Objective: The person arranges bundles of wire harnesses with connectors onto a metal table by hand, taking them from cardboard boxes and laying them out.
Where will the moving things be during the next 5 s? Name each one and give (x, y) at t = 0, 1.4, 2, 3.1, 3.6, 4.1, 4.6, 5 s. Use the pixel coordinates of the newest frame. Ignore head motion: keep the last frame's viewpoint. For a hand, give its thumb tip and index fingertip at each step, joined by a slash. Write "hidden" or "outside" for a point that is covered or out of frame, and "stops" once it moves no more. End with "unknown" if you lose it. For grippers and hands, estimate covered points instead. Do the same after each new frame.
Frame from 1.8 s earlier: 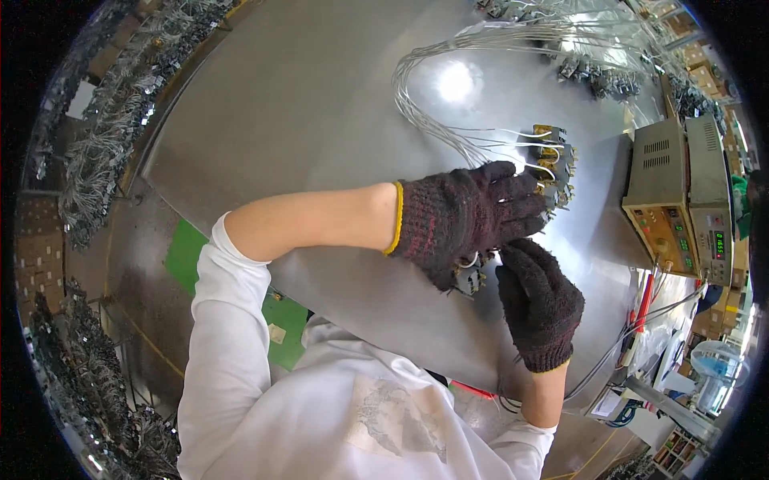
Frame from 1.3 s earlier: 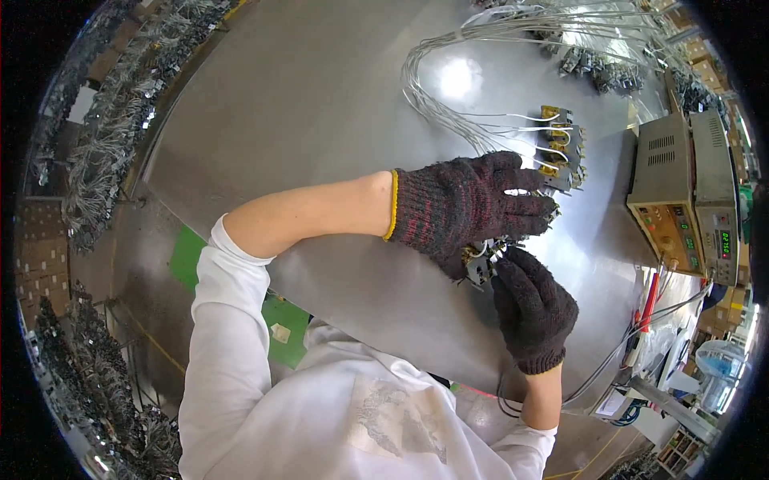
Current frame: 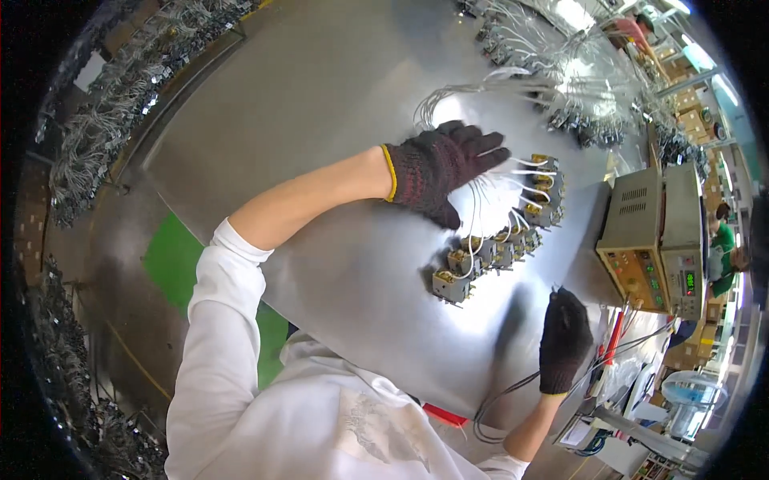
bundle of white wires with grey switch connectors: (499, 204) (563, 100) (562, 97) hidden hidden hidden hidden hidden
tied bundle of white wires with grey switch connectors: hidden hidden hidden hidden (239, 280) (248, 267) (242, 304) (257, 337)
left hand: (459, 227)/(504, 151) (456, 144)/(461, 141) (425, 172)/(435, 160) (296, 173)/(307, 151) (197, 262)/(188, 255) (250, 265)/(241, 268) (248, 314)/(259, 319) (246, 344)/(263, 347)
right hand: (552, 307)/(559, 292) (505, 124)/(519, 93) (505, 98)/(524, 83) (429, 132)/(441, 98) (294, 175)/(283, 148) (208, 167)/(202, 145) (186, 173)/(173, 152) (193, 164)/(184, 146)

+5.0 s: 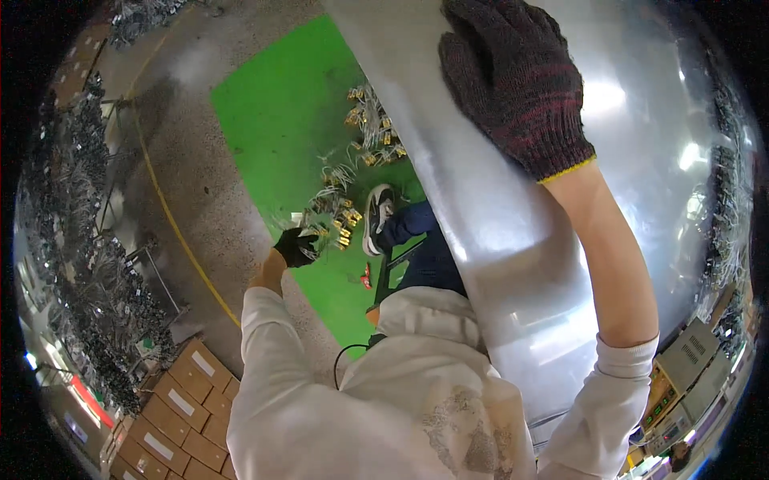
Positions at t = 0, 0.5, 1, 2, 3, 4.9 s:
tied bundle of white wires with grey switch connectors: (324, 228) (341, 209) (309, 238) (304, 218) (294, 255) (305, 315)
left hand: (302, 224)/(319, 234) (324, 224)/(326, 232) (302, 242)/(297, 249) (265, 217)/(268, 213) (262, 276)/(269, 270) (287, 297)/(287, 305)
right hand: (469, 33)/outside (482, 43)/(480, 18) (449, 38)/(453, 27) (450, 39)/(454, 31) (435, 52)/(441, 43) (448, 86)/(451, 74)

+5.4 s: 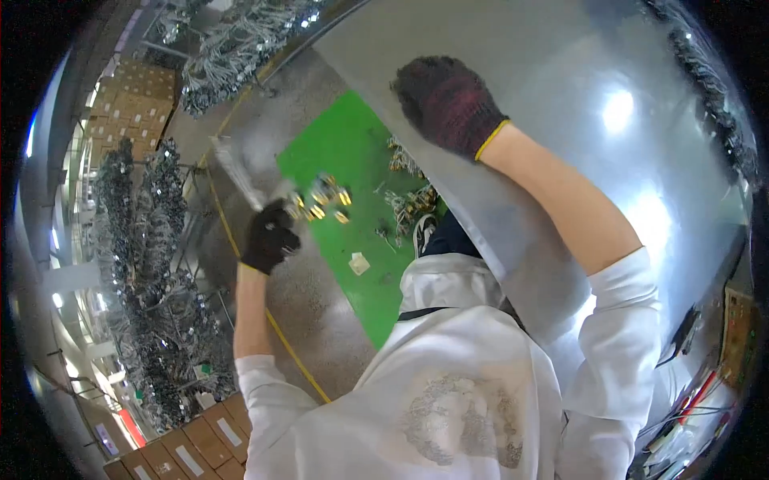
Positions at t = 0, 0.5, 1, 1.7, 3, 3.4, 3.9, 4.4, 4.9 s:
tied bundle of white wires with grey switch connectors: (294, 210) (216, 35) (635, 94) (649, 150) (626, 138) (637, 125) (635, 131) (614, 130) (610, 122)
right hand: (408, 98)/(405, 85) (310, 230)/(260, 140) (608, 138)/(615, 115) (607, 156)/(656, 88) (556, 125)/(551, 107) (618, 159)/(617, 130) (685, 203)/(688, 189) (689, 202)/(697, 192) (673, 173)/(686, 139)

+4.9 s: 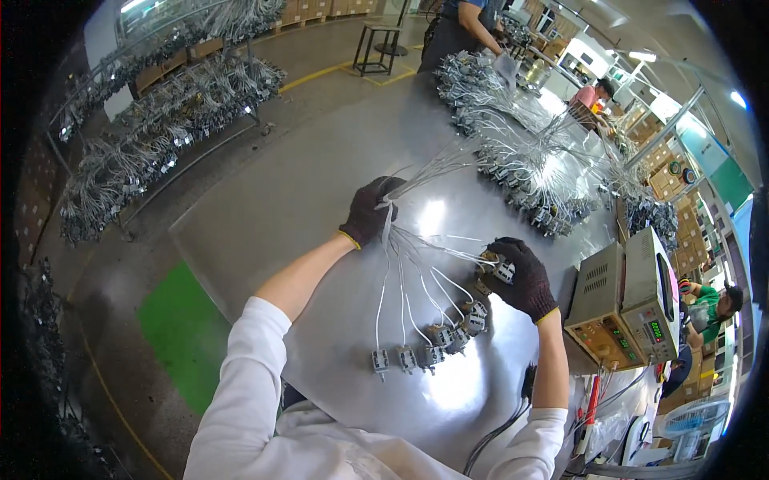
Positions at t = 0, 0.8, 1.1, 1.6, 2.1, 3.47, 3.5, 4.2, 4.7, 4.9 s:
tied bundle of white wires with grey switch connectors: (421, 262) (419, 263) (415, 265) (412, 268) (408, 271) (430, 299) (431, 298) (426, 309) stops
left hand: (399, 202)/(401, 183) (392, 194)/(399, 183) (389, 197)/(397, 180) (392, 196)/(400, 184) (389, 195)/(395, 186) (425, 289)/(471, 275) (424, 287)/(468, 273) (431, 304)/(448, 296) (430, 297)/(443, 293) (430, 296)/(443, 294)
right hand: (487, 279)/(495, 246) (490, 252)/(505, 222) (485, 263)/(497, 250) (499, 256)/(504, 248) (474, 275)/(476, 258) (483, 288)/(480, 278) (482, 289)/(479, 278) (541, 350)/(551, 336) (540, 380)/(546, 371) (535, 390)/(544, 380)

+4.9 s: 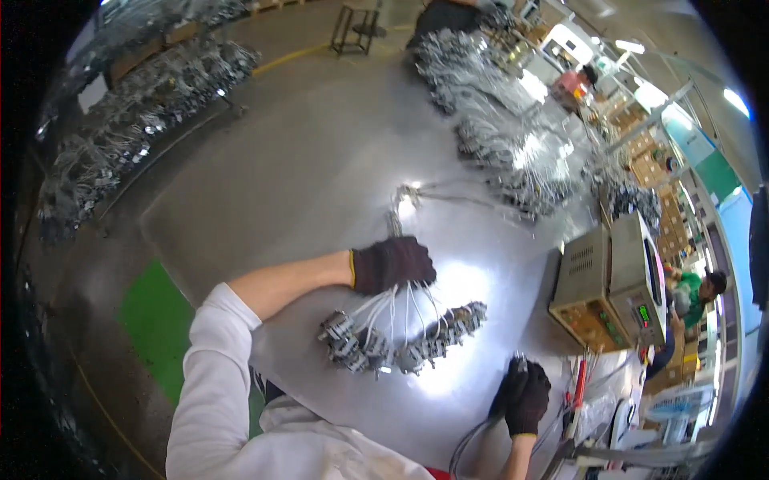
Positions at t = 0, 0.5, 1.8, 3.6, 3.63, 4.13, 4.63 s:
black test probe with cable: (520, 372) (510, 344) (496, 339) (488, 344) (486, 346) (479, 339) (469, 336)
left hand: (407, 280)/(421, 277) (401, 277)/(421, 272) (404, 272)/(422, 267) (405, 270)/(427, 261) stops
right hand: (521, 373)/(529, 362) (509, 349)/(516, 331) (488, 339)/(491, 328) (479, 343)/(483, 329) (478, 346)/(483, 332) (477, 346)/(478, 333) (468, 351)/(466, 335)

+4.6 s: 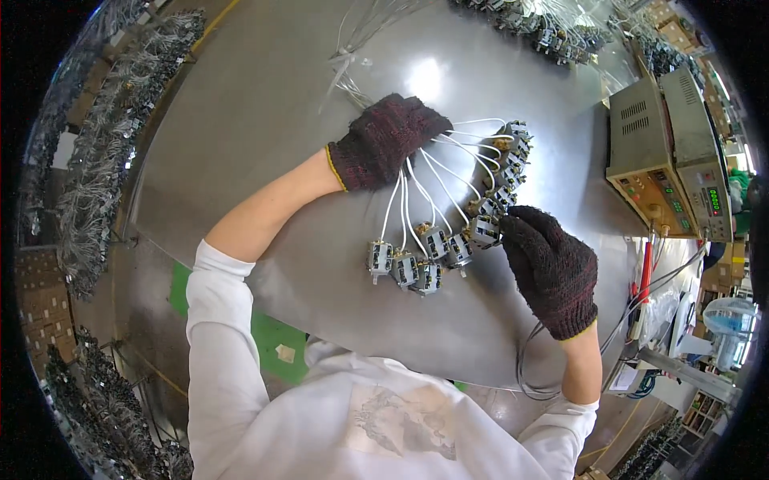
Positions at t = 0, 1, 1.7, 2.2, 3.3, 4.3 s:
tied bundle of white wires with grey switch connectors: (427, 162) (438, 165) (434, 155) (445, 153) (443, 153) (440, 139)
black test probe with cable: (511, 226) (541, 235) (538, 230) (521, 221) (511, 237) (502, 228)
left hand: (415, 145)/(444, 126) (423, 140)/(451, 123) (422, 135)/(444, 112) (418, 137)/(435, 113) (418, 143)/(437, 109) (429, 262)/(512, 192)
right hand: (514, 243)/(509, 223) (533, 244)/(526, 223) (535, 244)/(528, 221) (520, 238)/(517, 219) (507, 245)/(501, 225) (511, 244)/(504, 223)

